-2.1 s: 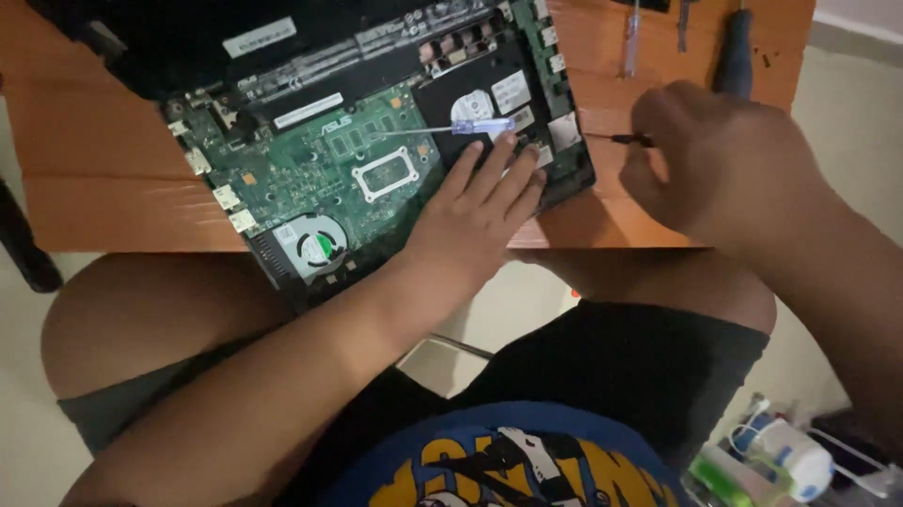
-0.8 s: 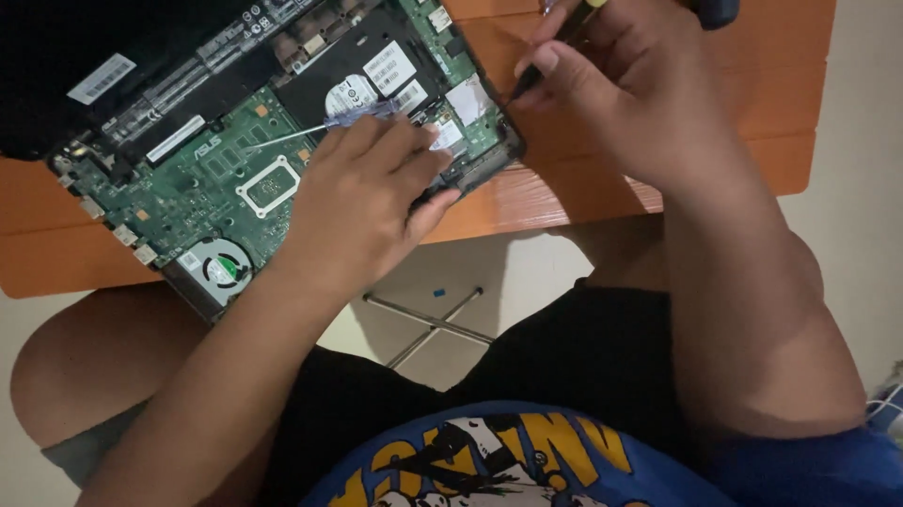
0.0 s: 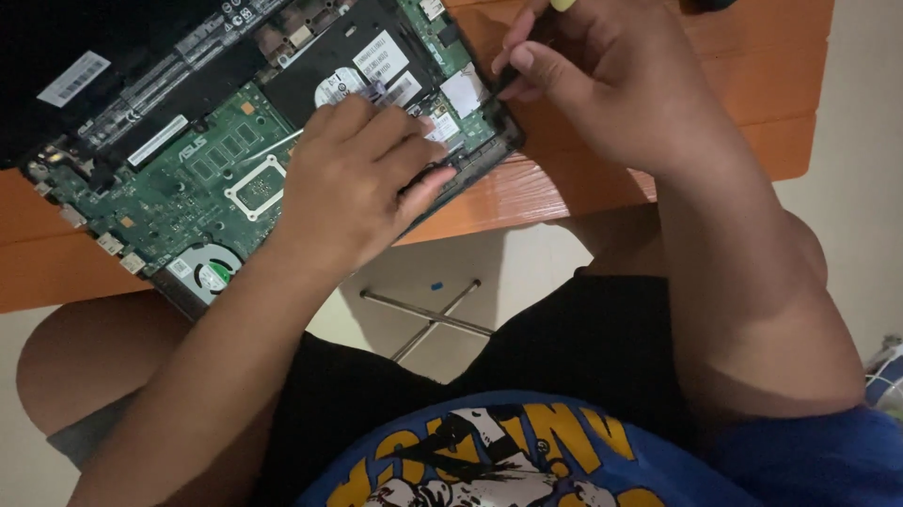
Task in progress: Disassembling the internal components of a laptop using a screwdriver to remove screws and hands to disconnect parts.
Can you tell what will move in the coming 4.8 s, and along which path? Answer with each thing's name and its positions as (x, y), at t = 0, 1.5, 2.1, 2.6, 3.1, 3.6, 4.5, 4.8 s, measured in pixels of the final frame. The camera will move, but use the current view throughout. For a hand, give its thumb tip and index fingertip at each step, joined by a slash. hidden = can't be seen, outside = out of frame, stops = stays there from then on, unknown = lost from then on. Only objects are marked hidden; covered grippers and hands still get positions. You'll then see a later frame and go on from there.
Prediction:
black precision screwdriver with yellow cap: (516, 65) (484, 79) (493, 78) (506, 69) (500, 71) (510, 55) (519, 54) (518, 55)
left hand: (449, 172)/(434, 150) (438, 118)/(434, 104) (477, 108)/(479, 88) (486, 104)/(470, 107) (494, 92)/(455, 105) (482, 94)/(497, 91) (500, 88)/(497, 93) (464, 93)/(455, 25)
right hand: (517, 51)/(508, 58) (492, 99)/(464, 44) (498, 88)/(452, 38) (500, 77)/(503, 82) (490, 86)/(498, 78) (500, 69)/(522, 60) (502, 68)/(521, 52) (502, 67)/(526, 47)

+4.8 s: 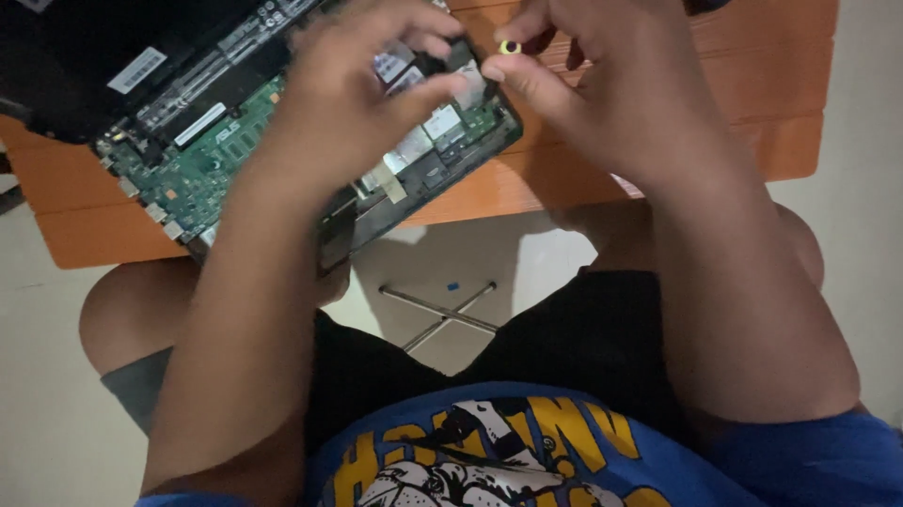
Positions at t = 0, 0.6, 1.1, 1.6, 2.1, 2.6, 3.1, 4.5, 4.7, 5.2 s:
black precision screwdriver with yellow cap: (508, 52) (506, 57) (507, 60) (498, 52) (559, 22) (525, 41) (495, 57) stops
small screwdriver with clear blue handle: (324, 122) (324, 122) (307, 109) (306, 105) (315, 110) (320, 103) (324, 101) (313, 90) (234, 31) (262, 32)
left hand: (461, 87)/(452, 26) (330, 162)/(304, 125) (305, 141)/(293, 117) (303, 140)/(292, 114) (306, 142)/(298, 122) (306, 123)/(294, 125) (313, 120)/(301, 122) (299, 111)/(298, 125) (223, 57)/(230, 65) (253, 46)/(239, 49)
right hand: (493, 63)/(515, 45) (495, 63)/(516, 46) (516, 42)/(530, 25) (504, 25)/(526, 7) outside (523, 19)/(516, 3) (491, 85)/(496, 77) (460, 134)/(466, 132) (468, 133)/(469, 127) (470, 134)/(471, 128)

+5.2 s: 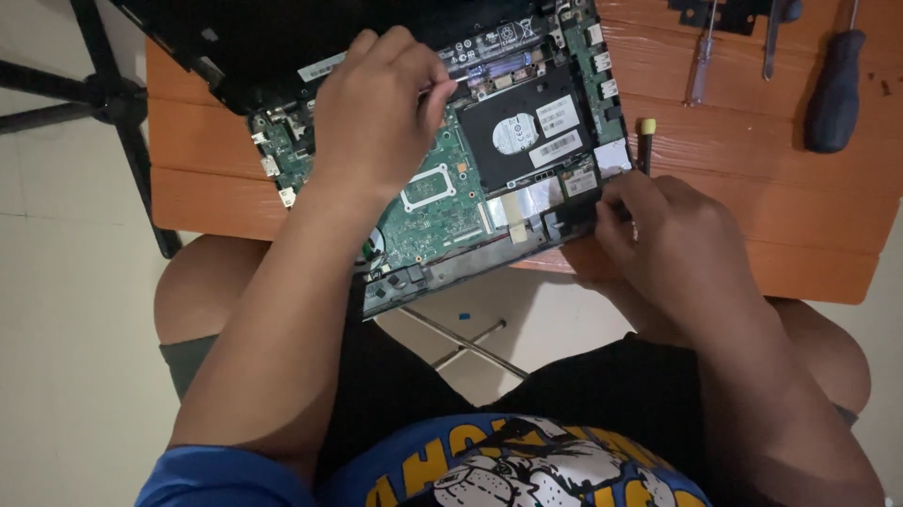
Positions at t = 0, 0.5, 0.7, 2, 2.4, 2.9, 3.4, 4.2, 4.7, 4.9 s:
left hand: (445, 85)/(435, 85) (566, 213)/(579, 169) (567, 195)/(573, 181) (573, 213)/(571, 166) (574, 214)/(569, 168) (554, 197)/(561, 157) (523, 162)/(554, 166) (539, 158)/(555, 172) (532, 157)/(553, 172) (526, 160)/(551, 173)
right hand: (609, 209)/(615, 205) (620, 208)/(618, 203) (644, 195)/(643, 192) (684, 137)/(698, 144) (682, 138)/(695, 143) (681, 140)/(693, 145) (685, 141)/(690, 143) (686, 145)/(692, 144) (675, 140)/(691, 143) (650, 171)/(642, 160)

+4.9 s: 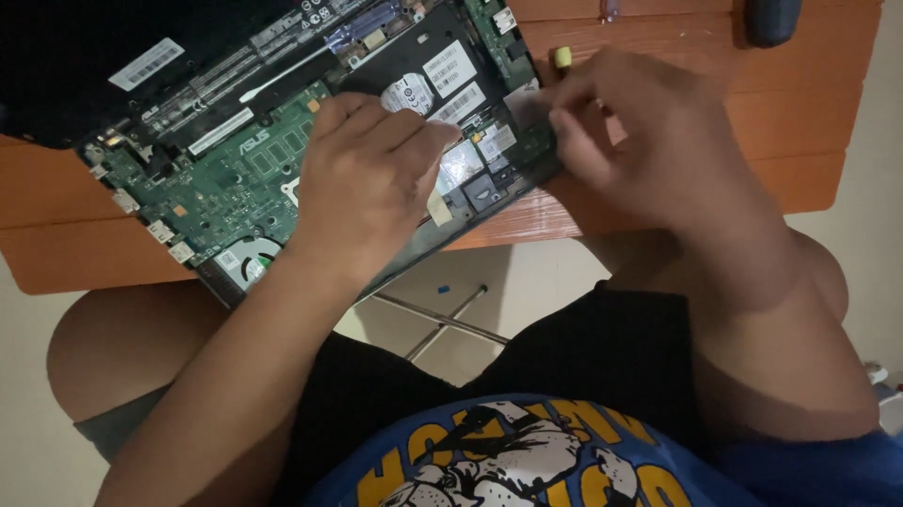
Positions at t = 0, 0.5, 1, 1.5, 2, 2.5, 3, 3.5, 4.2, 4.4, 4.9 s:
black hard drive cover sheet with white labels: (416, 83) (424, 75) (420, 75) (403, 64) (386, 57) (396, 60) (393, 85) stops
left hand: (423, 131)/(452, 142) (459, 137)/(443, 100) (446, 143)/(435, 107) (401, 99)/(411, 88) (361, 66)/(381, 72) (380, 78)/(387, 85) (430, 187)/(441, 167) (507, 212)/(433, 139) (487, 190)/(431, 150) (453, 163)/(421, 156) (458, 161)/(457, 143)
right hand: (563, 116)/(551, 106) (556, 141)/(554, 115) (560, 138)/(561, 117) (555, 136)/(562, 124) (563, 133)/(567, 118) (562, 136)/(572, 118) (556, 138)/(561, 119) (560, 133)/(566, 119) (515, 169)/(514, 152) (494, 169)/(494, 162) (490, 168)/(488, 156)

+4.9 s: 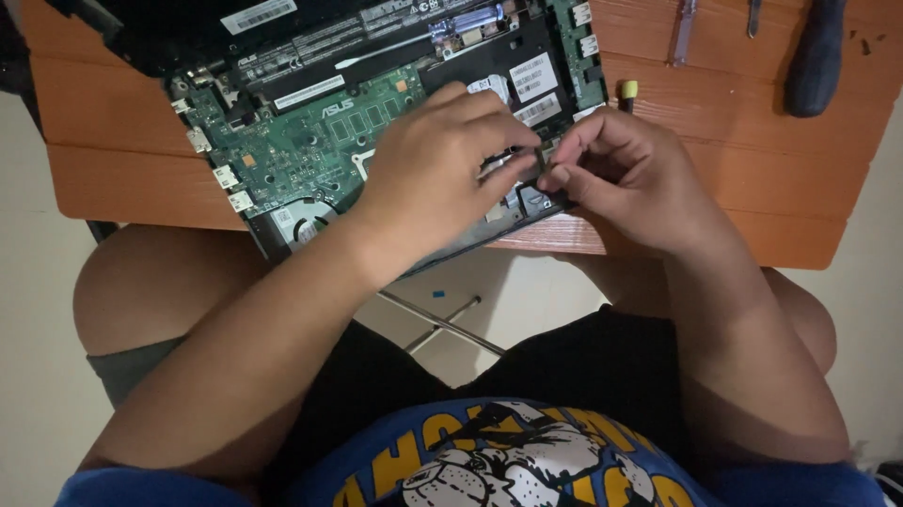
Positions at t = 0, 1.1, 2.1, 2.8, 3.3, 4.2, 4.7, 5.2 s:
black precision screwdriver with yellow cap: (626, 101) (626, 101) (626, 101) (626, 101) (627, 108) (690, 84) (674, 95) (674, 97)
left hand: (530, 162)/(532, 145) (534, 208)/(532, 137) stops
right hand: (555, 174)/(557, 162) (610, 148)/(607, 147) (603, 144)/(606, 146) (600, 144)/(605, 145) (628, 120)/(629, 112) (683, 88)/(736, 50) (668, 100)/(705, 60) (664, 106)/(703, 65)

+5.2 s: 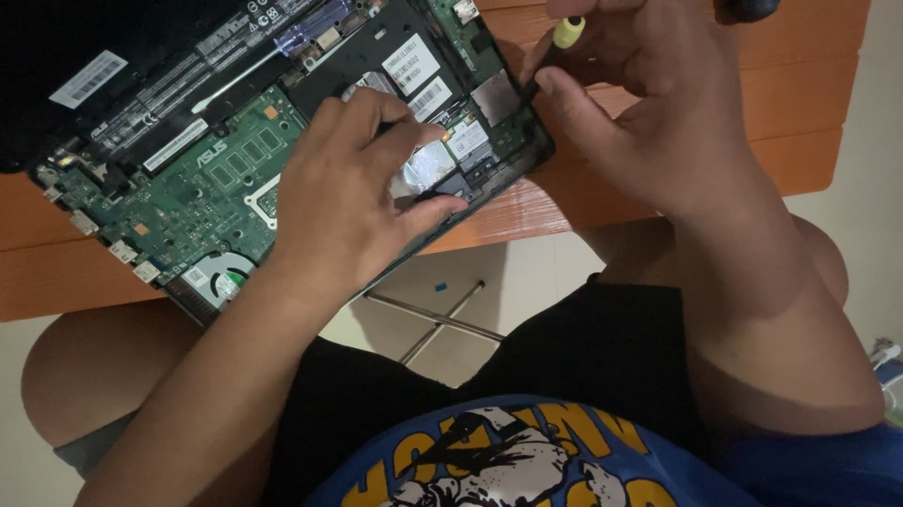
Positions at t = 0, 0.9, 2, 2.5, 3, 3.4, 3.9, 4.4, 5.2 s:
black precision screwdriver with yellow cap: (545, 65) (541, 112) (532, 93) (550, 84) (544, 79) (554, 95) (557, 97) (565, 97) (568, 91)
left hand: (459, 210)/(434, 133) (469, 203)/(437, 127) (486, 111)/(535, 74) (575, 100)/(560, 75) (549, 99)/(541, 59) (510, 10)/(501, 30) (562, 58)/(560, 13) (583, 111)/(579, 41) (591, 106)/(585, 81)
right hand: (542, 76)/(560, 22) (541, 127)/(532, 109) (531, 113)/(557, 107) (540, 104)/(589, 114) (530, 105)/(564, 107) (544, 111)/(566, 119) (559, 112)/(578, 112) (557, 113)/(563, 108) (554, 106)/(560, 92)

